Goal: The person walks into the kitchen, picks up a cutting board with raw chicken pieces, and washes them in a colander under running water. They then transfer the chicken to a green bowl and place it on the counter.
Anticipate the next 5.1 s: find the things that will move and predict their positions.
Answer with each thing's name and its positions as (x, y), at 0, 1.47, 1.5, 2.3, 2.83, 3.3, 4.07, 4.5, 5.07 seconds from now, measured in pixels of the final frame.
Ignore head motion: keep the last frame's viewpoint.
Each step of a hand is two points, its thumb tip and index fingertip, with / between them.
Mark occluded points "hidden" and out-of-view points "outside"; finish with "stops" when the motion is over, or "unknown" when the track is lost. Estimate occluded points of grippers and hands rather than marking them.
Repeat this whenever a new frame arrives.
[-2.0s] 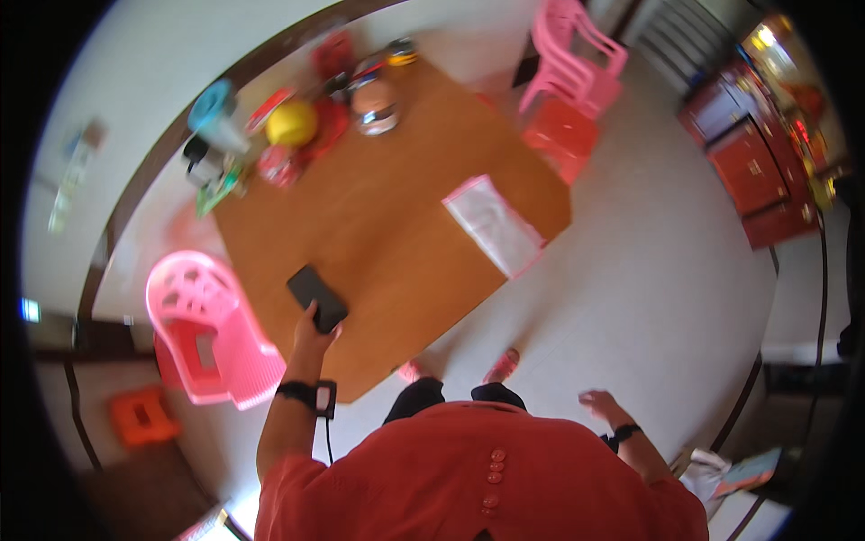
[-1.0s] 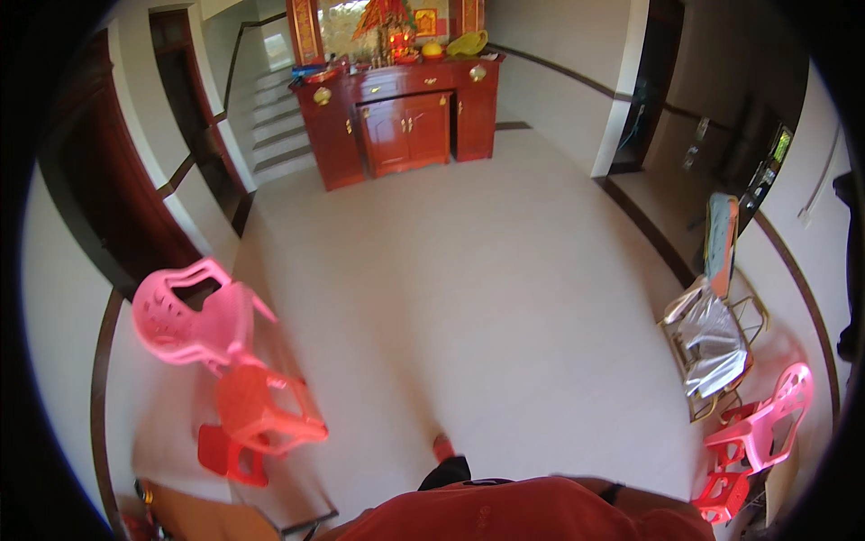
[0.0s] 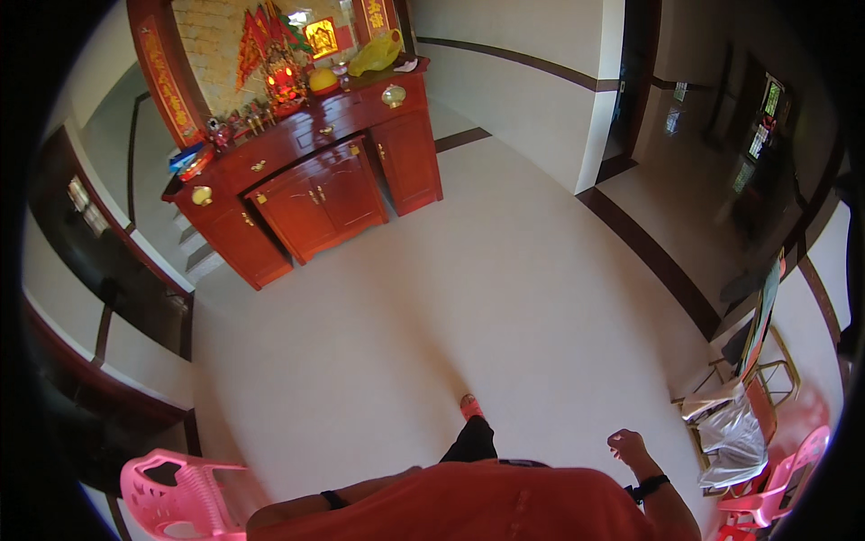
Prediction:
right hand: (610, 439)/(611, 440) (579, 181)/(580, 185) (577, 178)/(579, 183) (508, 80)/(512, 79) (494, 96)/(495, 97) (444, 82)/(442, 83) (398, 58)/(398, 60) (383, 32)/(381, 29) (374, 20)/(372, 17)

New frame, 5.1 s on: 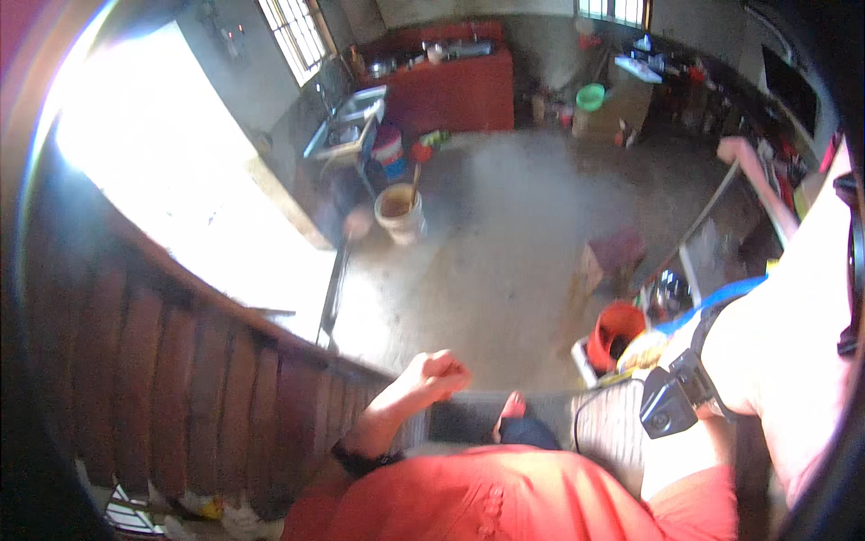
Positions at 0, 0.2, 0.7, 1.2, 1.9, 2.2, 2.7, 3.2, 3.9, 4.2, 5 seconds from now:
left hand: (467, 384)/(464, 385) (459, 316)/(458, 324) (464, 221)/(465, 228) (498, 152)/(498, 158) (563, 100)/(564, 104) (587, 87)/(589, 90) (621, 85)/(622, 88) (614, 88)/(617, 92) stops

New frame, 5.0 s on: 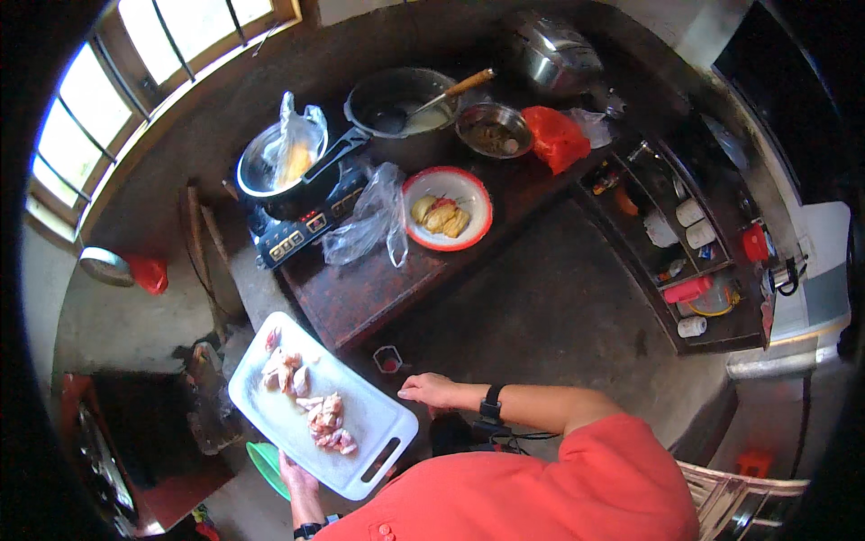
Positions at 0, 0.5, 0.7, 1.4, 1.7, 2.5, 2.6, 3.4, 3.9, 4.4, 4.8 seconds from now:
white plastic cutting board: (323, 404) (319, 406) (316, 408) (315, 447) (322, 459) (339, 428) (340, 439) outside outside outside outside
smaller pile of raw chicken pieces: (286, 373) (286, 373) (284, 375) (276, 429) (285, 447) (302, 426) (304, 439) outside outside hidden hidden
larger pile of raw chicken pieces: (328, 423) (327, 423) (328, 424) (326, 461) (332, 472) (352, 435) (354, 446) outside outside outside outside
left hand: (280, 448)/(294, 437) (280, 444)/(292, 431) (286, 443)/(297, 430) (294, 480)/(303, 459) (303, 485)/(314, 464) (324, 458)/(335, 432) (329, 472)/(336, 445) outside outside outside outside
right hand: (401, 392)/(405, 393) (372, 386)/(379, 396) (376, 387)/(385, 392) (358, 412)/(368, 411) (357, 424)/(365, 421) (356, 397)/(365, 394) (357, 403)/(366, 399) outside outside outside outside

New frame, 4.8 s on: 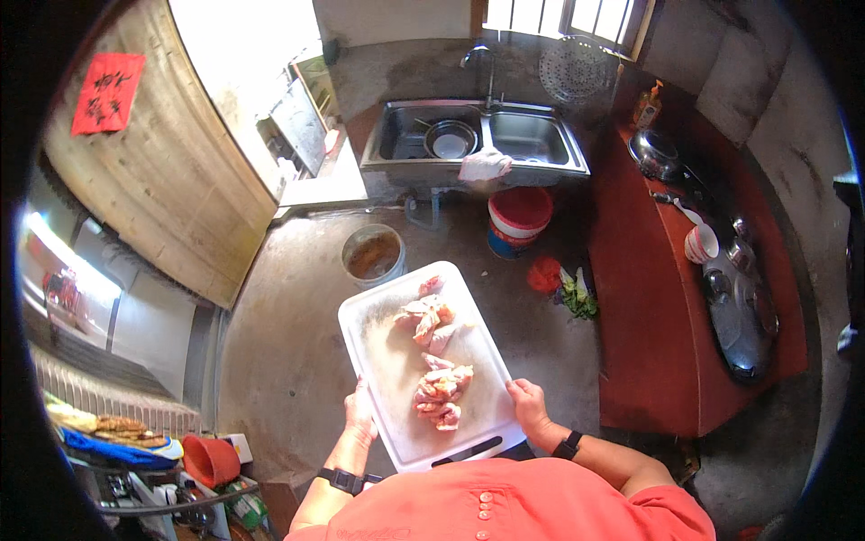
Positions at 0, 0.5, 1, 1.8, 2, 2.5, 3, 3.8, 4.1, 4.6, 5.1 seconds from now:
white plastic cutting board: (430, 369) (423, 252) (396, 193) (390, 211) (383, 213) (385, 176) (402, 155) stops
smaller pile of raw chicken pieces: (427, 321) (410, 213) (378, 165) (369, 184) (361, 184) (369, 154) (384, 135) stops
larger pile of raw chicken pieces: (442, 392) (432, 266) (399, 199) (393, 217) (383, 218) (389, 182) (406, 154) (399, 159) stops
steel basin with black handles: (657, 154) (657, 154) (657, 154) (657, 154) (657, 154) (657, 154) (657, 154) (658, 147) (655, 142) (583, 106) (463, 92)
left hand: (363, 373)/(380, 377) (363, 255)/(376, 259) (344, 201)/(355, 207) (341, 203)/(351, 208) (342, 204)/(344, 215) (395, 151)/(394, 159) (434, 141)/(434, 146) (433, 157)/(434, 163) (439, 155)/(440, 162) (441, 161)/(442, 168) (394, 203)/(393, 205)
right hand: (507, 382)/(504, 388) (488, 239)/(490, 253) (433, 167)/(449, 178) (463, 157)/(466, 160) (501, 161)/(504, 165) (551, 164)/(551, 170) (657, 197)/(642, 199) (671, 182)/(665, 183) (677, 167)/(669, 170) (628, 124)/(630, 125) (489, 106)/(490, 102)

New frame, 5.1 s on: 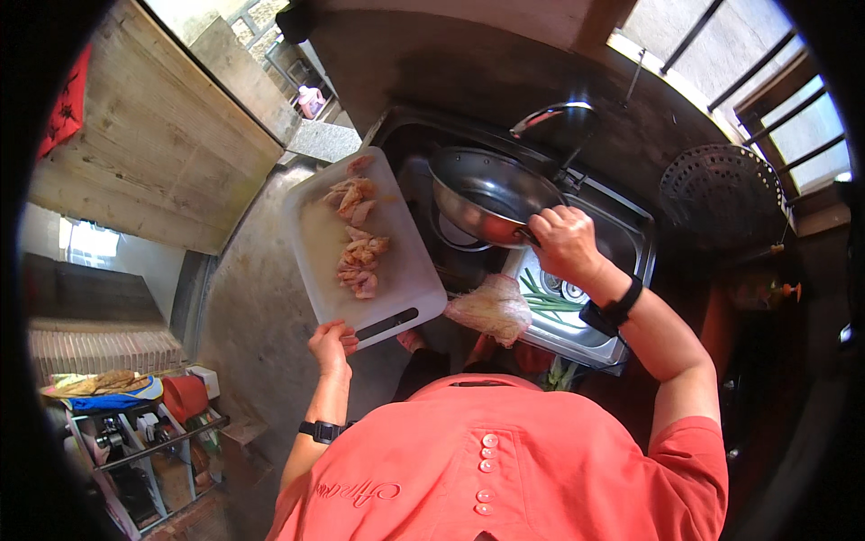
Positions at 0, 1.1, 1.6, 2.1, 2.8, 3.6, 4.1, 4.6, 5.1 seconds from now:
smaller pile of raw chicken pieces: (353, 197) (352, 198) (345, 194) (392, 194) (439, 203) (455, 215) hidden hidden hidden
larger pile of raw chicken pieces: (359, 262) (370, 269) (373, 269) (376, 271) (372, 273) (376, 247) (470, 222) (470, 219) (543, 256)
steel basin with black handles: (496, 197) (463, 210) (432, 199) (432, 199) (438, 215) (457, 220) (461, 216) (470, 206) (552, 251)
left hand: (340, 325)/(342, 320) (317, 276)/(323, 273) (325, 281)/(329, 275) (323, 276)/(327, 272) (321, 281)/(310, 277) (387, 269)/(365, 224) (413, 244)/(401, 205) (430, 253)/(423, 222) (335, 311)/(330, 303)
right hand: (534, 238)/(539, 233) (462, 269)/(464, 253) (359, 226)/(342, 205) (395, 205)/(393, 196) (455, 246)/(455, 251) (497, 245)/(498, 243) (497, 237)/(496, 238) (510, 232)/(507, 233) (595, 293)/(591, 300)

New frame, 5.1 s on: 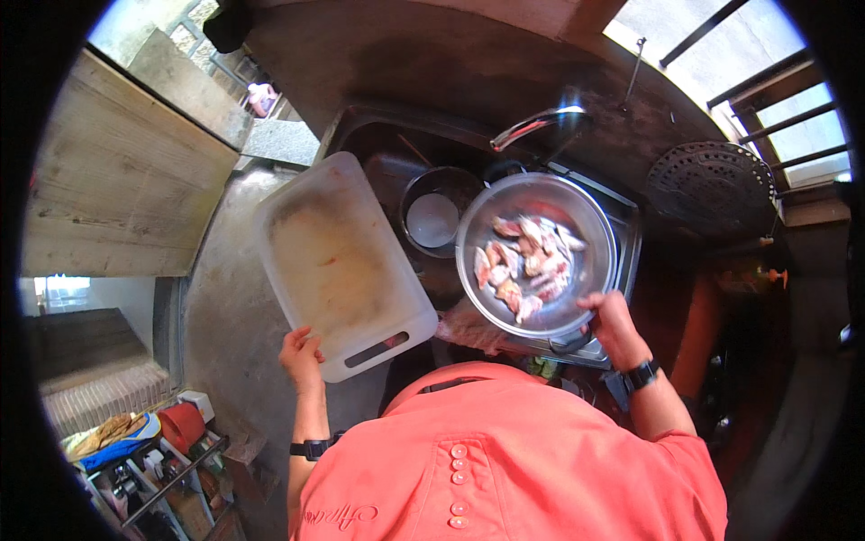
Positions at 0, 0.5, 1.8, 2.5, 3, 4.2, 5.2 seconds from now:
white plastic cutting board: (343, 266) (343, 266) (343, 266) (343, 266) (343, 266) (466, 307) (565, 253)
larger pile of raw chicken pieces: (527, 262) (546, 286) (546, 276) (546, 276) (546, 276) hidden hidden
steel basin with black handles: (535, 254) (557, 280) (564, 276) stops
chrome gooseneck faucet: (554, 114) (554, 114) (608, 157) (626, 139) stops
left hand: (316, 339)/(309, 331) (350, 313)/(345, 294) (594, 222)/(592, 212) (471, 316)/(476, 294) (386, 393)/(383, 379) (444, 367)/(461, 342) (445, 321)/(446, 286)
right hand: (583, 296)/(579, 303) (570, 320)/(566, 320) (562, 299)/(561, 281) (577, 338)/(575, 326) (455, 281)/(458, 265) (528, 339)/(527, 317) (640, 254)/(635, 241)

